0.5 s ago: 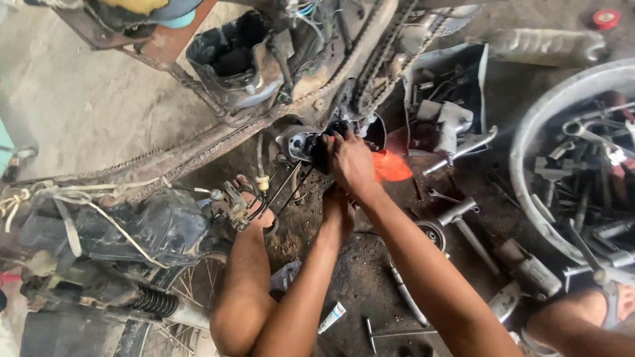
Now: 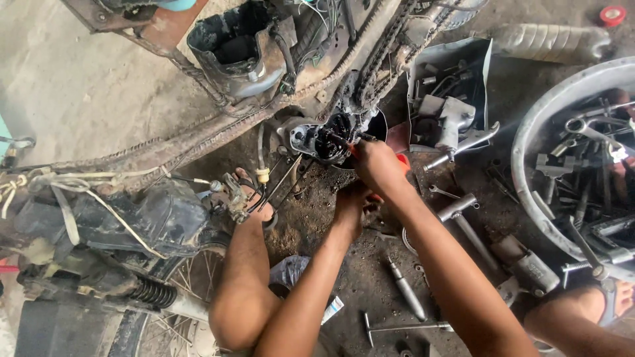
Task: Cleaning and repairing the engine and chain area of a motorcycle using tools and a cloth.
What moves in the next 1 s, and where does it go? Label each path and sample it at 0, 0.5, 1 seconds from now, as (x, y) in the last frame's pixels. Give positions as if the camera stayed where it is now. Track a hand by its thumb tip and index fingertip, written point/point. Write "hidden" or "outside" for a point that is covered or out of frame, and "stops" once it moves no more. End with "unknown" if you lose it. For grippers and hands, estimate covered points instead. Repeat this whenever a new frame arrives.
orange cloth: (399, 164) (376, 165) (372, 147)
left hand: (374, 189)/(379, 187) (373, 176)/(376, 175) (367, 169)/(372, 167)
right hand: (357, 167)/(361, 161) (360, 146)/(362, 133) (342, 121)/(350, 112)

